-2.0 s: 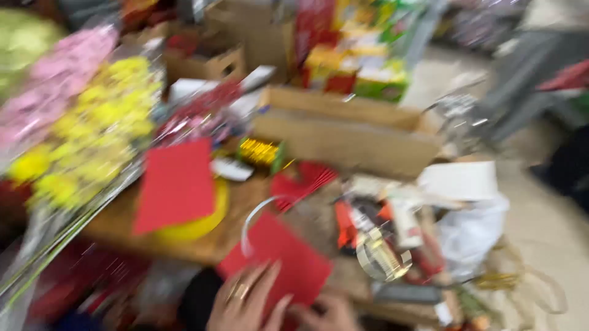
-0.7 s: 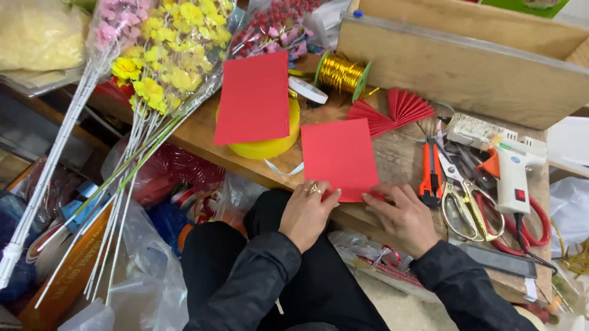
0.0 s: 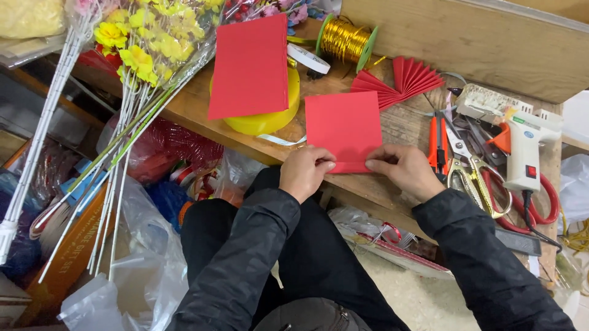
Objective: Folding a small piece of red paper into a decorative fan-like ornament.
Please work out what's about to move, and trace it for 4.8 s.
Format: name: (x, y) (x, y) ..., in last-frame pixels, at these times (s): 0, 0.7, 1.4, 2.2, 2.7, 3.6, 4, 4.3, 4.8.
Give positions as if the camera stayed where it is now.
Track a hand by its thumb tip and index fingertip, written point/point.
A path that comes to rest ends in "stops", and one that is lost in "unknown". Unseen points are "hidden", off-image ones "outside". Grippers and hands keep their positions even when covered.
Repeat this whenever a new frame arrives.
left hand: (333, 165)/(334, 161) (335, 169)/(335, 162) (343, 178)/(339, 157) (345, 191)/(339, 162) (345, 190)/(339, 164) (338, 194)/(338, 166) (341, 193)/(338, 165) (345, 196)/(338, 165) (346, 211)/(344, 163)
right hand: (366, 165)/(368, 159) (368, 167)/(369, 160) (368, 172)/(356, 164) (352, 190)/(357, 168) (351, 190)/(356, 170) (347, 188)/(348, 169) (370, 194)/(367, 176) (381, 195)/(379, 177) (381, 195)/(379, 177)

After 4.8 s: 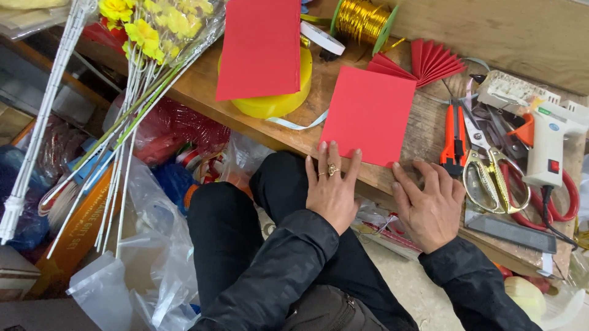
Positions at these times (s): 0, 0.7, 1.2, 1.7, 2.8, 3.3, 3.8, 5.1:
red paper sheet with pleated edge: (368, 116) (369, 117) (368, 117) (368, 115) (352, 153) (370, 141) (362, 140) (364, 132)
left hand: (357, 201)/(358, 152) (336, 194)/(315, 145) (337, 194)/(318, 146) (364, 207)/(385, 159) (341, 187)/(319, 182) (381, 178)/(390, 164) (361, 185)/(359, 181) (353, 170)/(352, 161)
right hand: (395, 186)/(394, 167) (397, 187)/(395, 168) (397, 187)/(397, 167) (397, 186)/(397, 166) (346, 208)/(342, 193) (385, 183)/(388, 174) (392, 190)/(385, 183) (384, 170)/(384, 162)

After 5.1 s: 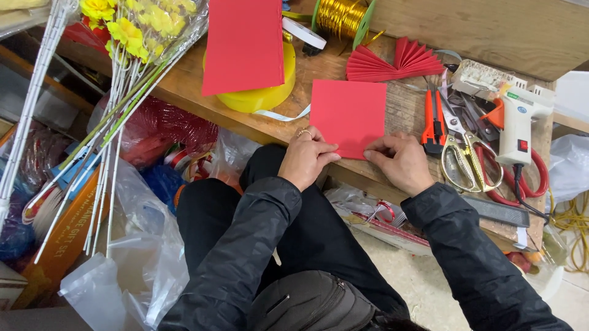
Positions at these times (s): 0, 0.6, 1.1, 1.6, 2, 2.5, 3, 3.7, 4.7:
left hand: (339, 156)/(338, 148) (341, 156)/(338, 152) (341, 156)/(336, 155) (347, 168)/(345, 145) (341, 175)/(347, 145) (341, 181)/(347, 147) (341, 200)/(344, 150) (325, 183)/(297, 144) (343, 168)/(317, 132)
right hand: (368, 153)/(368, 147) (364, 158)/(367, 149) (362, 163)/(361, 153) (350, 175)/(348, 153) (354, 171)/(350, 153) (384, 175)/(378, 160) (384, 176)/(378, 161) (383, 177)/(379, 161) (365, 171)/(368, 152)

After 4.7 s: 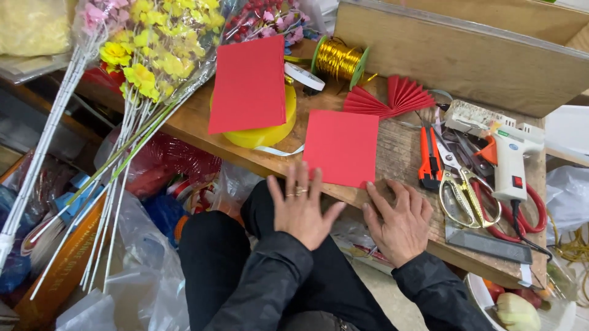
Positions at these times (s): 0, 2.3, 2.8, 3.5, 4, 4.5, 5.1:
red paper sheet with pleated edge: (341, 149) hidden hidden (378, 220) (340, 147) stops
left hand: (344, 205)/(319, 169) (473, 141)/(502, 98) unknown

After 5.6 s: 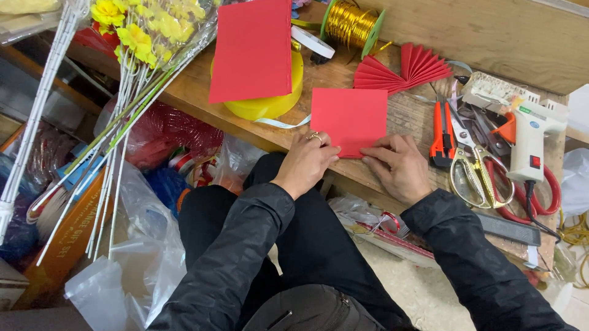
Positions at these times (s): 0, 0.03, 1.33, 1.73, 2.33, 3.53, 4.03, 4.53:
red paper sheet with pleated edge: (348, 123) (348, 123) (346, 123) (346, 126) (346, 126) (350, 129) (351, 129) (341, 157)
left hand: (341, 157)/(337, 157) (340, 157)/(337, 158) (337, 176)/(349, 156) (336, 177)/(348, 156) (321, 185)/(333, 154) (317, 196)/(306, 157) (324, 200)/(313, 151) (335, 204)/(342, 173)
right hand: (365, 160)/(364, 152) (366, 160)/(364, 152) (362, 174)/(355, 158) (379, 173)/(376, 159) (381, 173)/(378, 160) (323, 174)/(327, 155) (398, 207)/(408, 184) (356, 199)/(349, 203)

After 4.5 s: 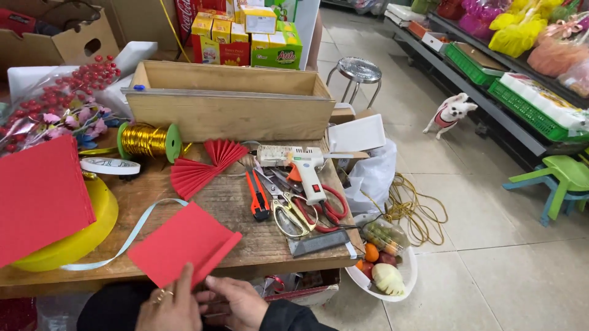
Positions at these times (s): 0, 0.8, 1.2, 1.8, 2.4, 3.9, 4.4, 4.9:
red paper sheet with pleated edge: (185, 248) (194, 260) (197, 222) (181, 255) (174, 216) (178, 226) (179, 221) (180, 220)
left hand: (196, 296)/(187, 263) (204, 312)/(194, 292) (191, 307)/(165, 281) (179, 304)/(169, 278) (178, 264)/(133, 234) (180, 256)/(178, 246) (181, 249)/(178, 246) (182, 259)/(182, 247)
right hand: (207, 279)/(205, 287) (225, 272)/(221, 276) (233, 243)/(223, 230) (219, 277)/(206, 272) (206, 242)/(195, 237) (201, 234)/(199, 229) (197, 245)/(193, 235) (201, 246)/(192, 241)

